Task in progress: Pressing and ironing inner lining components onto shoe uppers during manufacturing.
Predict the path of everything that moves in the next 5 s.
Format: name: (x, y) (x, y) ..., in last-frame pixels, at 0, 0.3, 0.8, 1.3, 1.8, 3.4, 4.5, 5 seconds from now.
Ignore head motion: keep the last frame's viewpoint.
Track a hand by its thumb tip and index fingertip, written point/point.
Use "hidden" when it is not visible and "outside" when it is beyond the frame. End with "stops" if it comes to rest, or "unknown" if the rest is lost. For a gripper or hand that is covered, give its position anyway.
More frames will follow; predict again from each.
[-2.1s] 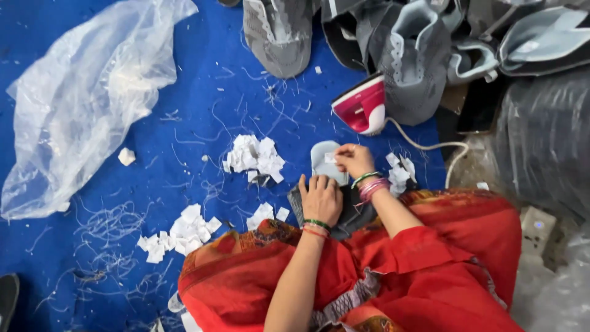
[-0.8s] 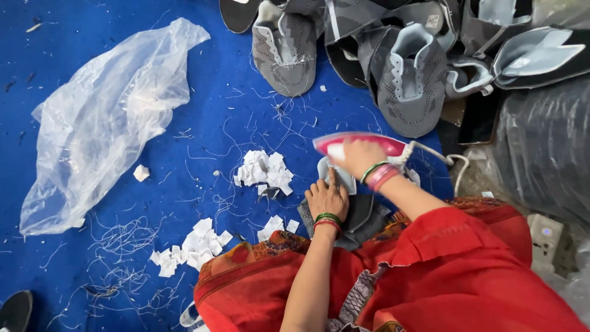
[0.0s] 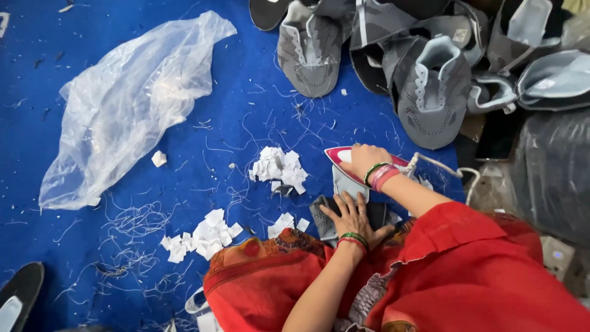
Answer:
pink and white electric iron: (367, 162) (373, 166) (363, 158) (368, 156) (371, 155) (415, 123) (402, 125) (402, 125)
grey shoe upper with pale tongue: hidden hidden hidden hidden hidden hidden outside (302, 143)
left hand: (392, 230)/(356, 192) (392, 228)/(357, 192) (394, 226)/(360, 190) (393, 227)/(359, 192) (394, 226)/(359, 190) outside outside (266, 184)/(276, 185)
right hand: (340, 167)/(358, 156) (349, 175)/(363, 158) (341, 163)/(359, 150) (346, 165)/(361, 150) (345, 166)/(358, 150) (395, 140)/(408, 136) (390, 167)/(389, 160) (341, 165)/(340, 155)

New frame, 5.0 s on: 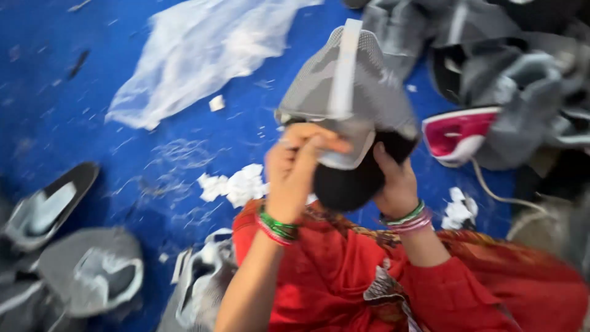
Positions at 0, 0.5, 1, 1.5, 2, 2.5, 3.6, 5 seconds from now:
pink and white electric iron: (457, 136) (457, 136) (457, 136) (457, 136) (457, 136) (457, 136) (457, 136) (415, 163)
grey shoe upper with pale tongue: (348, 115) (387, 178) (365, 198) (367, 199) (366, 202) (367, 205) (366, 207) (362, 205)
small white label: hidden hidden hidden (437, 188) (456, 182) (442, 182) (381, 167) hidden
left hand: (305, 140)/(315, 144) (393, 174)/(388, 162) (381, 186)/(371, 162) (380, 205)/(379, 189) (382, 206)/(381, 190) (384, 211)/(386, 195) (383, 189)/(379, 166) (405, 237)/(395, 199)
right hand: (378, 151)/(380, 142) (444, 157)/(416, 150) (368, 244)/(377, 214) (431, 190)/(443, 187) (454, 182)/(459, 180) (444, 182)/(445, 181) (387, 168)/(391, 168) (379, 169)/(397, 159)

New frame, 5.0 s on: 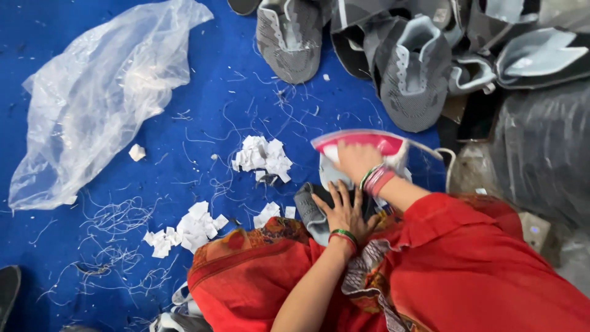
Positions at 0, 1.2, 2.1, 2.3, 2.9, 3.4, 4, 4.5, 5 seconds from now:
pink and white electric iron: (361, 149) (351, 149) (354, 151) (356, 151) (365, 98) (404, 141) (412, 148) (396, 139) (396, 139)
grey shoe upper with pale tongue: (330, 201) (332, 200) (337, 204) (337, 206) (337, 197) (347, 28) hidden hidden hidden
grey shoe upper with pale tongue: hidden hidden (306, 95) (306, 95) (306, 95) (306, 95) (240, 103) (238, 97) (292, 90)
left hand: (377, 217)/(357, 185) (378, 219)/(358, 186) (384, 223)/(361, 190) (372, 217)/(360, 191) (369, 208)/(362, 184) (293, 0)/outside (232, 137)/(194, 137) (222, 123)/(193, 127) (268, 109)/(260, 97)
right hand: (334, 162)/(347, 148) (330, 149)/(348, 136) (333, 153)/(348, 139) (335, 149)/(349, 137) (355, 104)/(378, 99) (397, 153)/(409, 149) (403, 175)/(416, 153) (405, 190)/(413, 176) (348, 204)/(346, 178)

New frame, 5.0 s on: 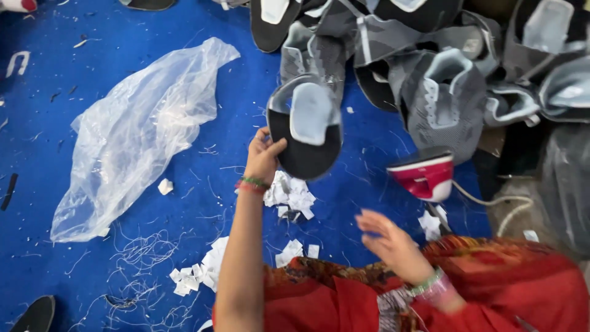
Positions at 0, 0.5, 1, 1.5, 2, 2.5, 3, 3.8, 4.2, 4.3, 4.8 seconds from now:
pink and white electric iron: (423, 176) (423, 176) (423, 176) (423, 176) (423, 176) (423, 176) (423, 176) (395, 165) (394, 179) (396, 181) (391, 185)
grey shoe upper with pale tongue: (306, 125) (363, 197) (356, 228) (347, 223) (350, 230) (357, 228) (359, 231) (359, 239) (355, 239) (356, 242) (353, 236)
left hand: (285, 140)/(278, 128) (352, 212)/(332, 184) (345, 198)/(338, 202) (303, 199)/(293, 196) (293, 186)/(292, 186) (356, 178)/(360, 177) (350, 190)/(356, 183) (352, 206)/(358, 187) (352, 203)/(357, 185) (367, 213)/(364, 202) (393, 251)/(373, 218)
right hand: (364, 239)/(363, 211) (392, 181)/(370, 176) (363, 265)/(351, 240) (341, 236)/(332, 227) (355, 232)/(354, 212) (352, 231)/(368, 190) (353, 235)/(364, 185) (392, 178)/(408, 162) (362, 189)/(379, 172) stops

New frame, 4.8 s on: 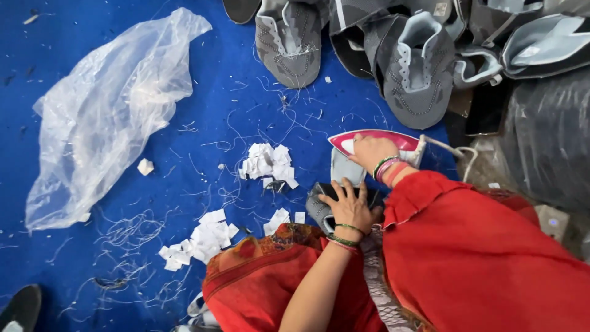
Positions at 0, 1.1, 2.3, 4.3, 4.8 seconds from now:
pink and white electric iron: (376, 148) (362, 144) (360, 97) hidden (408, 122)
grey shoe upper with pale tongue: hidden hidden hidden (48, 322) (311, 188)
left hand: (380, 210)/(360, 181) (367, 209)/(362, 185) (375, 207)/(364, 177) (103, 314)/(82, 301) (230, 136)/(213, 120)
right hand: (349, 157)/(363, 140) (340, 143)/(352, 127) (348, 107)/(373, 91) unknown

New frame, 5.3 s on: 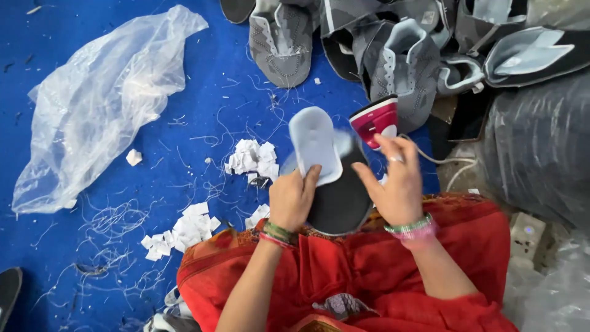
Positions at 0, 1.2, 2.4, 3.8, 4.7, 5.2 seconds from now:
pink and white electric iron: (376, 123) (376, 123) (376, 123) (351, 145) (344, 145) (352, 136)
grey shoe upper with pale tongue: (324, 175) (325, 202) (320, 203) (330, 208) (329, 200) (334, 205)
left hand: (320, 172)/(313, 182) (332, 198)/(333, 185) (327, 181)/(320, 160) (331, 182)/(324, 161) (358, 207)/(344, 184) (358, 208)/(347, 187)
right hand: (358, 165)/(367, 145) (390, 173)/(390, 171) (328, 156)/(329, 157) (325, 155)/(343, 143) (321, 152)/(336, 142) (326, 151)/(339, 139)

